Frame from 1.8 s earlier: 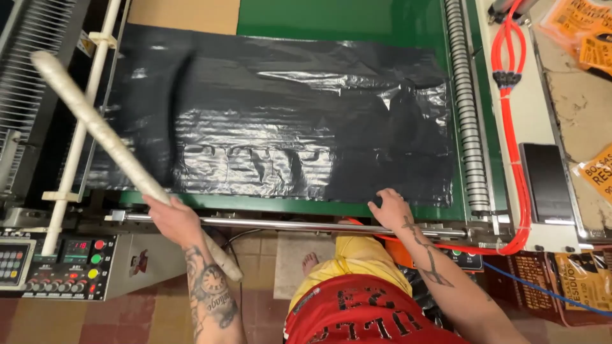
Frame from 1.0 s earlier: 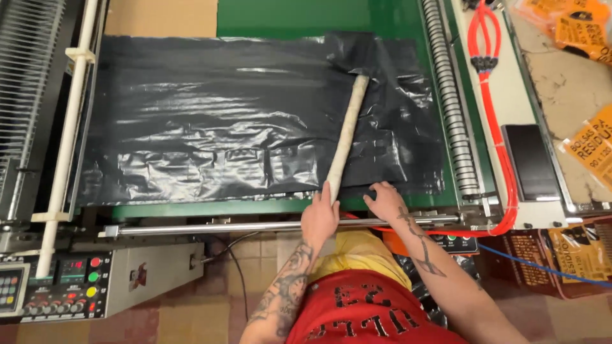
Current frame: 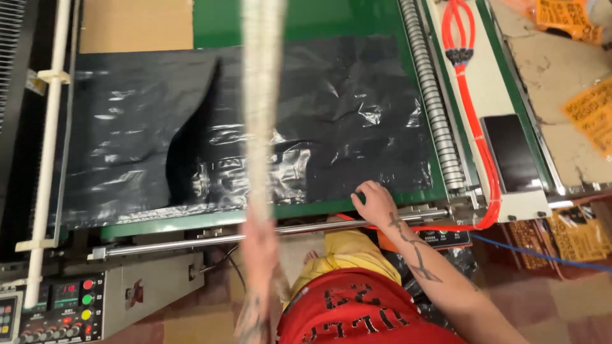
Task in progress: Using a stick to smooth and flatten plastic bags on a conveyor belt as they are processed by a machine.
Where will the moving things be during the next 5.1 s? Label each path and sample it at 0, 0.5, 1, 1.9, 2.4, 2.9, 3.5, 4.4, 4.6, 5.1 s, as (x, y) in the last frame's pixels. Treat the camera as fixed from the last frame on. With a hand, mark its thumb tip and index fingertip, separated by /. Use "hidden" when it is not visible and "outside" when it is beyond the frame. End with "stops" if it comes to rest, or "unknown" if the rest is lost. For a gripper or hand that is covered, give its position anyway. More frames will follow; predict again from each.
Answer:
white wrapped stick: (260, 143) (327, 178) (264, 140) (119, 215) (126, 214) (125, 211) (125, 209) (312, 158) (319, 159) (317, 153)
black plastic bag: (129, 139) (228, 132) (247, 132) (590, 97) stops
left hand: (269, 224)/(250, 207) (315, 223)/(310, 199) (258, 217)/(245, 200) (170, 235)/(142, 241) (169, 234)/(142, 241) (168, 234)/(141, 240) (168, 233)/(141, 239) (298, 214)/(288, 194) stops
right hand: (353, 195)/(357, 193) (352, 197)/(363, 189) (388, 172)/(382, 184) (355, 217)/(372, 226) (356, 213)/(374, 227) (356, 212)/(373, 227) (356, 212)/(373, 225) (353, 215)/(368, 223) (354, 216)/(369, 223) (350, 205)/(355, 193)

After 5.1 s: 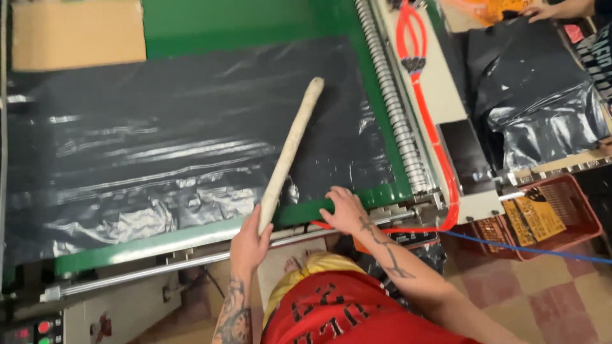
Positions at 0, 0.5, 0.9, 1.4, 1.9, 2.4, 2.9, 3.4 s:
white wrapped stick: (285, 162) (154, 189) (117, 228) (120, 225) (318, 158) (190, 181) (75, 237) (269, 185)
black plastic bag: hidden hidden hidden (119, 155) (217, 138) (235, 135) (235, 135) hidden
black plastic bag: hidden hidden hidden hidden hidden hidden (62, 158) (206, 146)
left hand: (271, 226)/(260, 206) (195, 243)/(169, 239) (158, 251)/(130, 258) (160, 247)/(130, 249) (314, 213)/(301, 195) (210, 233)/(189, 222) (129, 254)/(101, 265) (281, 221)/(260, 208)
right hand: (323, 211)/(327, 198) (322, 206)/(324, 191) (324, 207)/(326, 192) (326, 206)/(327, 194) (325, 207)/(334, 208) (324, 203)/(326, 192) (322, 205)/(323, 191) (325, 200)/(325, 197)

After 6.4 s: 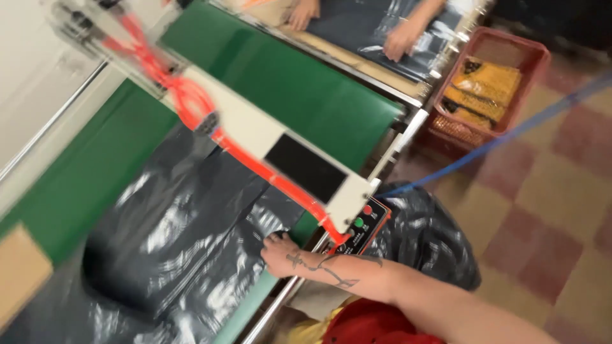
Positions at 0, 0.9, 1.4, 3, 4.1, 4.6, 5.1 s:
white wrapped stick: hidden (170, 288) outside hidden (206, 252) outside outside
right hand: (265, 267)/(264, 254) (263, 267)/(263, 252) (272, 269)/(269, 251) (272, 254)/(278, 254) (264, 260)/(265, 249) (265, 272)/(265, 250) (269, 269)/(264, 251)

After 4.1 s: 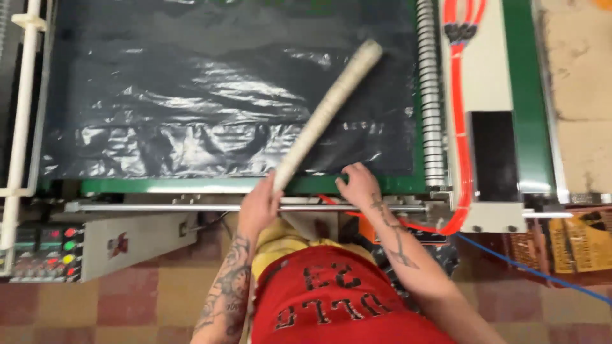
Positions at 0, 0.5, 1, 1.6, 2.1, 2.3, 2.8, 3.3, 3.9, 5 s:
white wrapped stick: (314, 129) (95, 155) (176, 143) (341, 133) (107, 165) (102, 174) (221, 130) (354, 141) (104, 172) (353, 137)
black plastic bag: hidden hidden (172, 89) (248, 95) (261, 102) (261, 102) (261, 102) hidden hidden hidden
black plastic bag: hidden hidden hidden hidden hidden hidden (168, 96) (231, 99) (267, 113) hidden
left hand: (280, 193)/(272, 173) (148, 188)/(120, 190) (191, 183)/(171, 171) (301, 196)/(294, 173) (147, 187)/(119, 189) (139, 186)/(111, 191) (228, 188)/(210, 173) (318, 197)/(315, 173) (145, 189)/(116, 191) (314, 200)/(310, 176)

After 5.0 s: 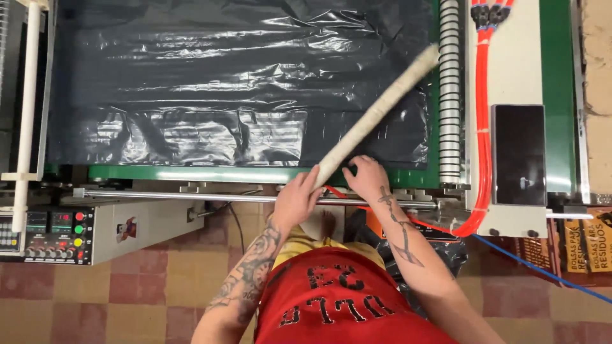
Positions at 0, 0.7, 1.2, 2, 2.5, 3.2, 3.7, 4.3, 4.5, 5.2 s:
white wrapped stick: (363, 126) (208, 115) (120, 124) (115, 129) (135, 152) (128, 157) (319, 157) (246, 104) (128, 126) (116, 140)
black plastic bag: hidden hidden hidden hidden hidden (113, 66) (222, 75) (253, 98) stops
left hand: (321, 191)/(317, 166) (213, 181)/(200, 167) (158, 178)/(134, 171) (158, 178)/(135, 174) (160, 177)/(137, 174) (159, 174)/(130, 171) (317, 183)/(308, 162) (239, 180)/(224, 162) (169, 177)/(144, 167) (155, 177)/(129, 173)
right hand: (345, 170)/(350, 166) (343, 174)/(351, 164) (351, 170)/(358, 177) (343, 169)/(345, 165) (358, 168)/(348, 165) (343, 174)/(341, 176) (345, 176)/(342, 177) (338, 176)/(344, 159) stops

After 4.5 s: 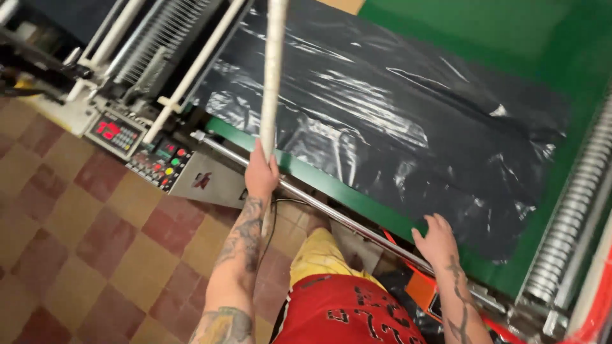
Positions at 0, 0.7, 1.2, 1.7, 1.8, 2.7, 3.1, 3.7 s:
white wrapped stick: (270, 105) (255, 111) (250, 110) (428, 198) (462, 201) (240, 110) (322, 169) (441, 179)
black plastic bag: hidden hidden (281, 76) (355, 96) (367, 105) (380, 122) (380, 122) hidden
black plastic bag: hidden hidden hidden hidden hidden (234, 64) (308, 75) (379, 111)
left hand: (275, 158)/(261, 141) (265, 152)/(248, 140) (266, 148)/(247, 136) (400, 230)/(403, 204) (409, 238)/(416, 212) (263, 149)/(242, 140) (326, 182)/(317, 162) (385, 223)/(387, 198)

